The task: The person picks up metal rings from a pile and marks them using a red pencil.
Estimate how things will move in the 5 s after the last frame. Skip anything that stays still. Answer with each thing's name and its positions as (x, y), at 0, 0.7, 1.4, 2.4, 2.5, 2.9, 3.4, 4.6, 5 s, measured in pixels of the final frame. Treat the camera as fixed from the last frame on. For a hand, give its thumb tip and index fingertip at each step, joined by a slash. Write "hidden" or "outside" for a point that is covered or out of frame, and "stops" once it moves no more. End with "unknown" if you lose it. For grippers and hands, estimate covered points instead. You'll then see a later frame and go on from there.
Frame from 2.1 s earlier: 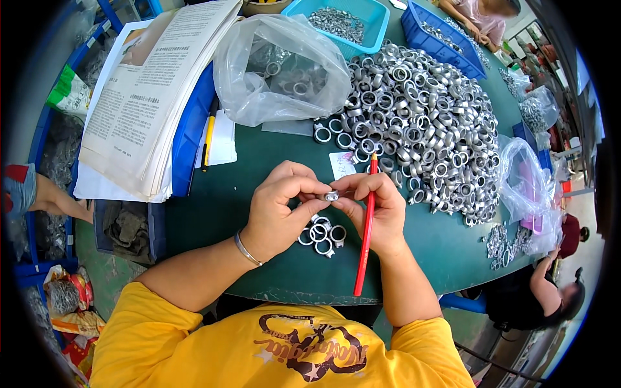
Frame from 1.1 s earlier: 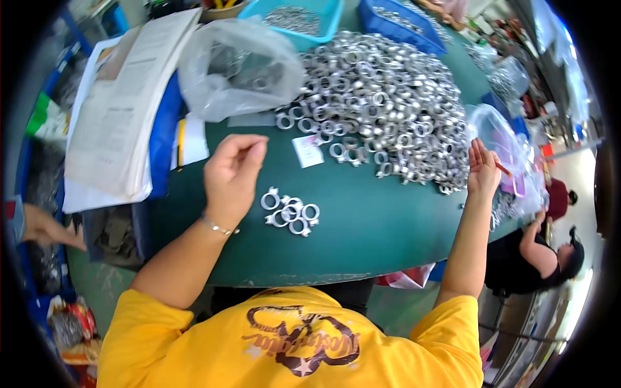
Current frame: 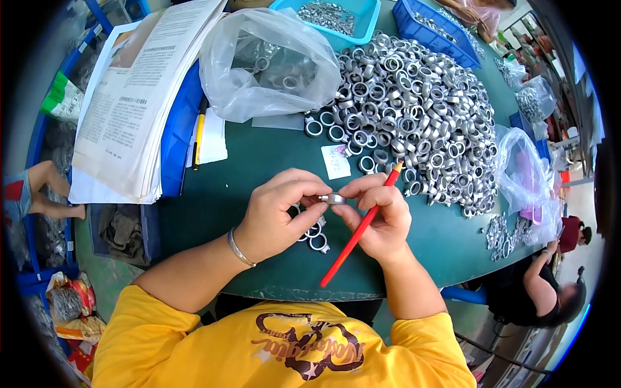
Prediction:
red pencil: (362, 226) (361, 223) (359, 230) (350, 231) (353, 232) (360, 232) (361, 233) (351, 231) (352, 227)
silver metal ring: (333, 199) (332, 195) (337, 203) (332, 215) (331, 216) (327, 209) (332, 200) (338, 205) (338, 206)
left hand: (322, 205)/(326, 190) (323, 205)/(324, 190) (327, 215)/(333, 190) (322, 226)/(325, 197) (327, 231)/(332, 197) (328, 229)/(326, 193) (324, 214)/(322, 192) (328, 222)/(326, 197) (329, 220)/(330, 196)
right hand: (339, 207)/(365, 204) (339, 203)/(363, 197) (337, 201)/(354, 196) (332, 214)/(353, 212) (335, 214)/(358, 214) (334, 211)/(360, 208) (336, 210)/(363, 206) (333, 205)/(354, 206) (334, 205)/(356, 202)

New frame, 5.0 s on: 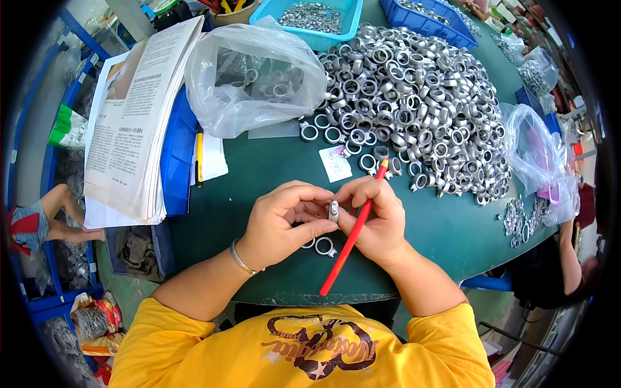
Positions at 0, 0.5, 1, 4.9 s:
silver metal ring: (334, 210) (331, 209) (326, 206) (348, 244)
left hand: (331, 224)/(330, 200) (329, 218)/(329, 203) (322, 219)/(324, 196) (344, 240)/(350, 230)

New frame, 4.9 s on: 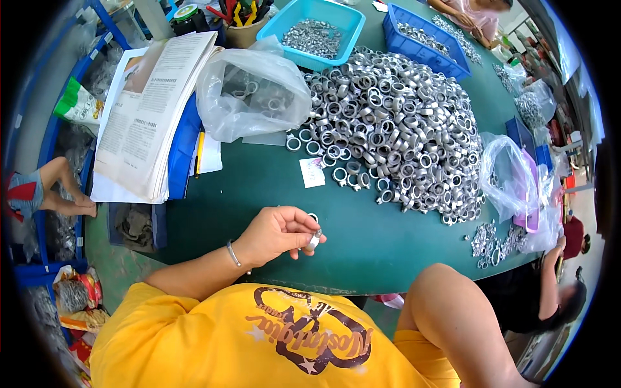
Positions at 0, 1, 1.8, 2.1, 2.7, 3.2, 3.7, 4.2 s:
red pencil: hidden hidden (338, 274) (338, 270) (353, 275) (368, 285) (372, 289) (369, 293)
left hand: (310, 236)/(317, 229) (308, 232)/(312, 224) (303, 239)/(310, 227) (311, 250)/(317, 231) (310, 250)/(317, 230) (305, 240)/(311, 231) (304, 238)/(312, 233) (306, 243)/(312, 236)

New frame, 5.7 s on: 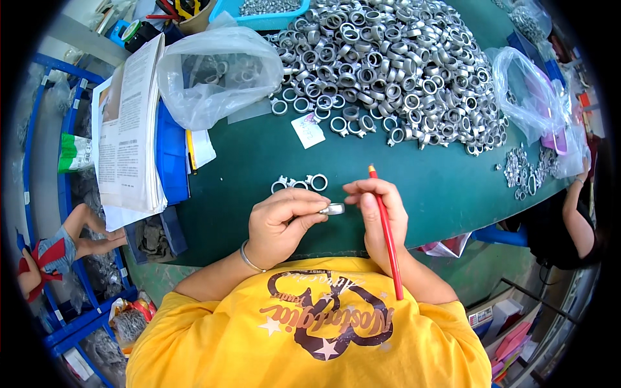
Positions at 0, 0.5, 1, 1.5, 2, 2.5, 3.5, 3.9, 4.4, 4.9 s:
red pencil: (387, 233) (387, 230) (387, 230) (389, 221) (387, 223) (378, 229) (365, 217) (386, 222) (386, 225) (380, 229)
silver metal ring: (333, 209) (336, 205) (336, 208) (336, 214) (335, 216) (343, 201) (325, 181) (332, 198) stops
left hand: (319, 213)/(322, 206) (321, 213)/(320, 200) (318, 213)/(316, 206) (323, 216)/(318, 201) (323, 217)/(317, 201) (330, 208)/(333, 197) (319, 191)/(317, 179) (318, 202)/(318, 191) (326, 208)/(323, 191) (326, 209)/(326, 193)
right hand: (359, 199)/(360, 188) (344, 218)/(367, 195) (346, 214)/(362, 197) (349, 214)/(357, 196) (347, 214)/(356, 197) (342, 206)/(356, 198) (332, 188)/(353, 182) (341, 206)/(363, 187) (342, 211)/(367, 191) (339, 215)/(365, 196)

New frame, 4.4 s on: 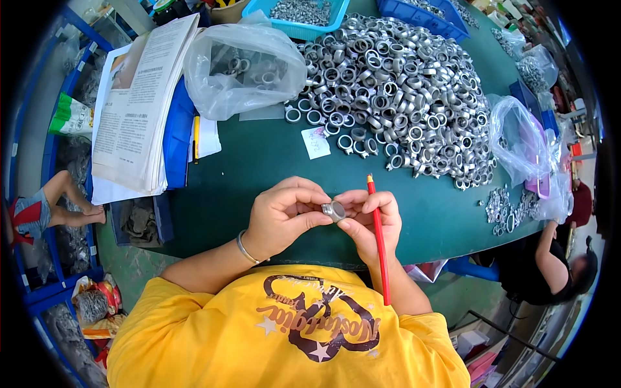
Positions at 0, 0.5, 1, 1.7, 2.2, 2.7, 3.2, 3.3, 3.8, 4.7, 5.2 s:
red pencil: (379, 240) (374, 242) (375, 242) (408, 241) (406, 247) (390, 238) (394, 239) (394, 238) (389, 237) (382, 241) (371, 242)
left hand: (326, 217)/(327, 201) (325, 218)/(328, 203) (329, 220)/(323, 201) (328, 220)/(328, 211) (328, 226)/(330, 218) (327, 224)/(329, 214) (327, 219)/(328, 205) (326, 216)/(329, 204) (326, 218)/(328, 206) (328, 224)/(327, 216) (331, 218)/(336, 195)
right hand: (341, 222)/(366, 207) (337, 225)/(365, 211) (341, 218)/(366, 210) (378, 215)/(379, 193) (357, 223)/(363, 224) (354, 218)/(368, 207) (359, 215)/(375, 205) (360, 214)/(374, 204) (356, 214)/(370, 205) (346, 221)/(365, 211) (336, 215)/(357, 215)

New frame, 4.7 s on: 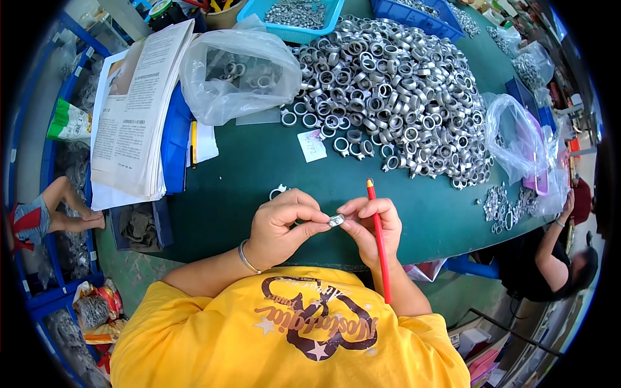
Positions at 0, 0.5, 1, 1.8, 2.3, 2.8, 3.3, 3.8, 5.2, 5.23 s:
red pencil: (379, 242) (368, 243) (330, 233) (354, 239) (356, 240) (355, 224) (343, 202) (347, 203) (335, 228) (322, 228)
silver metal ring: (336, 221) (328, 209) hidden hidden hidden hidden hidden hidden hidden hidden
silver metal ring: hidden hidden (316, 207) (318, 209) (318, 212) (322, 196) (312, 168) (312, 174) hidden hidden
left hand: (325, 226)/(323, 218) (328, 220)/(332, 197) (256, 95)/(253, 71) (310, 213)/(311, 201) (315, 217)/(311, 199) (323, 207)/(322, 181) (312, 180)/(307, 159) (312, 179)/(310, 160) (281, 206)/(285, 186) (284, 206)/(288, 187)
right hand: (343, 223)/(361, 213) (333, 217)/(353, 216) (311, 207)/(317, 204) (326, 219)/(347, 208) (330, 220)/(348, 211) (329, 207)/(347, 201) (316, 185)/(331, 172) (322, 184)/(339, 174) (328, 211)/(336, 203) (324, 212)/(331, 205)

